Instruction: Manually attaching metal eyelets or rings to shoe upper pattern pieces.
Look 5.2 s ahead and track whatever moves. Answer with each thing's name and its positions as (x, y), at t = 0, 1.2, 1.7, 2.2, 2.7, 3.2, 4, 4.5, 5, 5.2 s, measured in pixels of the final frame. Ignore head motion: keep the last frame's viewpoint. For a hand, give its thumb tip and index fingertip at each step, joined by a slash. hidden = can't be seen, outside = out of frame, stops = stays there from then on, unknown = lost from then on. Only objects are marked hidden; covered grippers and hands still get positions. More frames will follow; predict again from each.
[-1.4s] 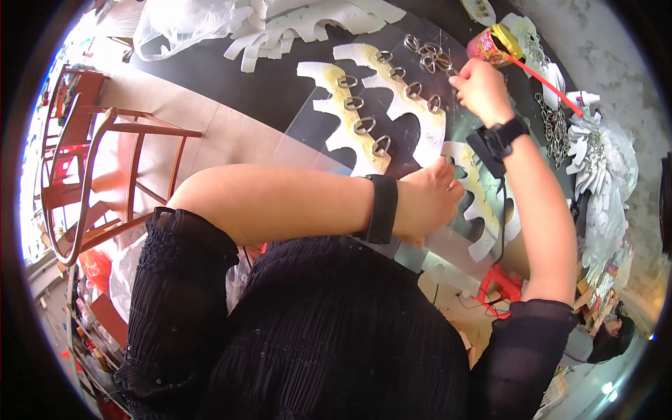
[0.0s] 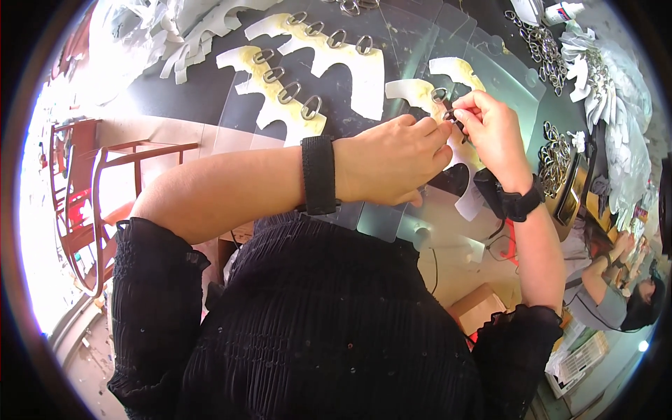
oval metal ring: hidden hidden hidden hidden (362, 9) (401, 18) (446, 178) (455, 183) (497, 76) (478, 75)
left hand: (408, 197)/(440, 150) (411, 202)/(438, 148) (422, 193)/(447, 130) (416, 207)/(446, 151) (413, 212)/(455, 157) (411, 207)/(451, 154) (389, 203)/(440, 159) (383, 179)/(397, 139) (423, 164)/(421, 131) (434, 126)/(435, 97)
right hand: (458, 111)/(458, 107) (458, 111)/(463, 112) (465, 109)/(466, 113) (467, 112)/(471, 112) (389, 27)/(374, 12) (410, 18)/(403, 12) (457, 181)/(446, 156) (472, 184)/(465, 168) (505, 76)/(491, 68) (486, 71)/(479, 66)

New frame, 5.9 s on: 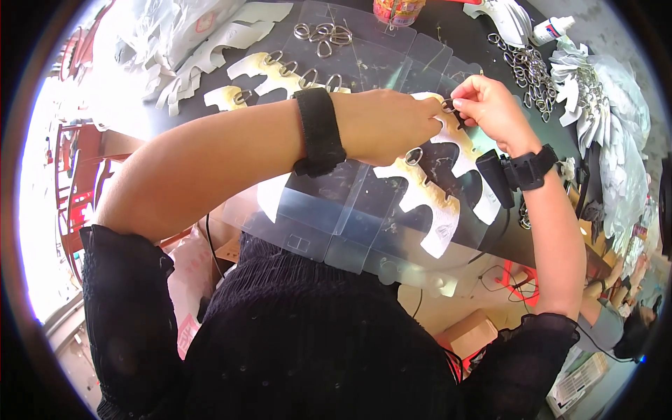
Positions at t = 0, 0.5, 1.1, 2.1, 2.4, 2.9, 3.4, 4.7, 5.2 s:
oval metal ring: hidden hidden hidden hidden hidden hidden hidden (495, 116) (478, 121)
left hand: (397, 150)/(421, 130) (394, 146)/(437, 124) (393, 154)/(433, 126) (406, 159)/(435, 121) (418, 176)/(439, 121) (409, 183)/(436, 137) (351, 258)/(360, 241) (339, 286)/(347, 267) (408, 208)/(421, 190)
right hand: (454, 102)/(454, 100) (452, 103)/(452, 102) (454, 104)/(452, 103) (457, 107)/(460, 104) (462, 105)/(460, 100) (464, 104)/(464, 96) (451, 105)/(446, 87) (500, 111)/(496, 110) (486, 115)/(480, 111)

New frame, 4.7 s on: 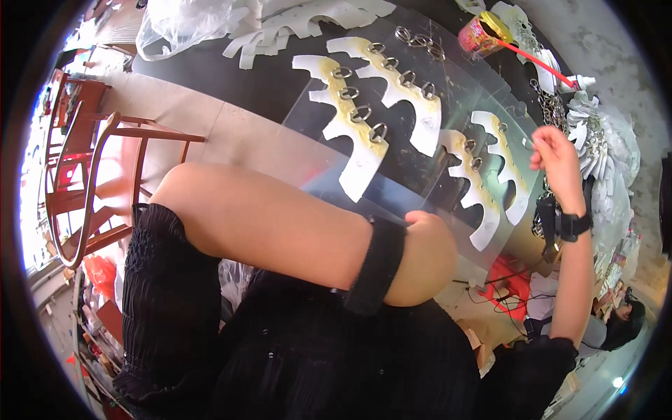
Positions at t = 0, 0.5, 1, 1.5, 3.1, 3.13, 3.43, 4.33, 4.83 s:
oval metal ring: (528, 142) (528, 150) (523, 145) (521, 144) (519, 142) (519, 142) (516, 142) (520, 134) (521, 129)
left hand: (403, 268)/(411, 251) (459, 204)/(470, 191) (470, 185)/(481, 169) (467, 188)/(482, 169) (482, 195)/(496, 159) (482, 195)/(496, 159) (482, 196)/(496, 158) (480, 190)/(495, 154) (497, 188)/(499, 151)
right hand: (533, 139)/(529, 137) (518, 139)/(513, 135) (505, 137)/(503, 134) (502, 137)/(500, 134) (504, 138)/(500, 136) (504, 138)/(500, 136) (502, 137)/(499, 136) (509, 128)/(513, 127) (538, 175)/(542, 168)

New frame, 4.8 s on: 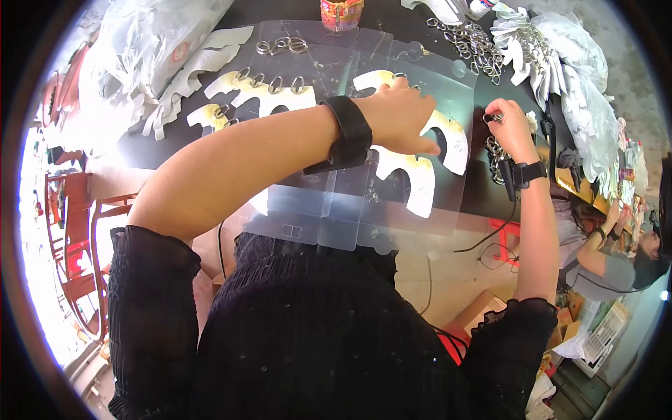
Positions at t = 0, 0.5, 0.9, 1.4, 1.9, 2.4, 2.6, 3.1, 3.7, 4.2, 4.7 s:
oval metal ring: (491, 118) (512, 107) (444, 143) (443, 145) (439, 99) (427, 97) stops
left hand: (425, 152)/(416, 111) (425, 137)/(418, 101) (402, 140)/(408, 102) (406, 153)/(411, 129) (403, 161)/(413, 137) (403, 161)/(413, 138) (411, 163)/(421, 133) (420, 176)/(429, 130) (412, 181)/(426, 133) (413, 183)/(433, 135) (412, 183)/(437, 136)
right hand: (489, 120)/(490, 111) (507, 102)/(509, 99) (449, 139)/(445, 134) (450, 142)/(443, 139) (446, 95)/(443, 93) (429, 90)/(429, 90) stops

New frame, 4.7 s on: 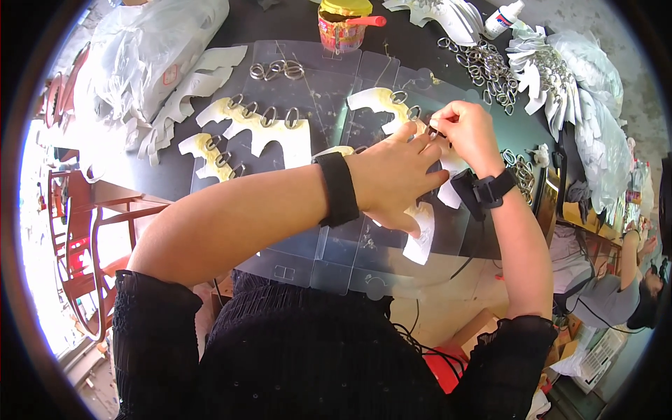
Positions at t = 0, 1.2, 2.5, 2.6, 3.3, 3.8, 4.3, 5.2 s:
oval metal ring: hidden hidden (498, 167) (500, 165) (458, 136) (454, 135) stops
left hand: (412, 224)/(441, 174) (438, 204)/(455, 145) (425, 232)/(435, 189) (426, 231)/(436, 188) (428, 228)/(444, 187) (428, 227)/(446, 185) (431, 224)/(447, 180) (433, 229)/(454, 185)
right hand: (435, 120)/(436, 121) (490, 125)/(489, 120) (502, 166)/(510, 163) (503, 163)/(509, 159) (467, 127)/(460, 121) (461, 125)/(453, 120) stops

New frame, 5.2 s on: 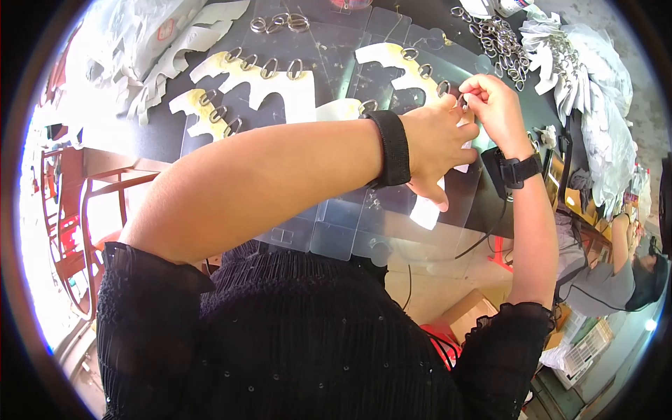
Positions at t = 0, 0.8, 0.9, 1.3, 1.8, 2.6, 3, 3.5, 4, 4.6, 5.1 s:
oval metal ring: (411, 54) (411, 54) (411, 54) (448, 47) (452, 51) stops
oval metal ring: (425, 70) (425, 70) (425, 70) (459, 65) (459, 71) stops
oval metal ring: (444, 88) (444, 88) (444, 88) (474, 83) (469, 92) stops
oval metal ring: (462, 100) (463, 100) (463, 101) (491, 98) (483, 111) stops
white shoe upper piece: (433, 92) (433, 92) (433, 92) (466, 93) (459, 97) stops
left hand: (437, 197)/(460, 153) (443, 196)/(488, 160) (443, 195)/(488, 157) (444, 204)/(484, 164) (423, 228)/(446, 184) (382, 265)/(399, 217) (387, 236)/(409, 192) (385, 234)/(406, 191) (384, 232)/(409, 186) stops
right hand: (469, 97)/(464, 89) (469, 95)/(464, 91) (469, 94)/(464, 89) (498, 100)/(495, 87) (490, 100)/(493, 95) (502, 112)/(503, 92) (429, 134)/(423, 128) (427, 144)/(423, 134) (423, 140)/(417, 133) stops

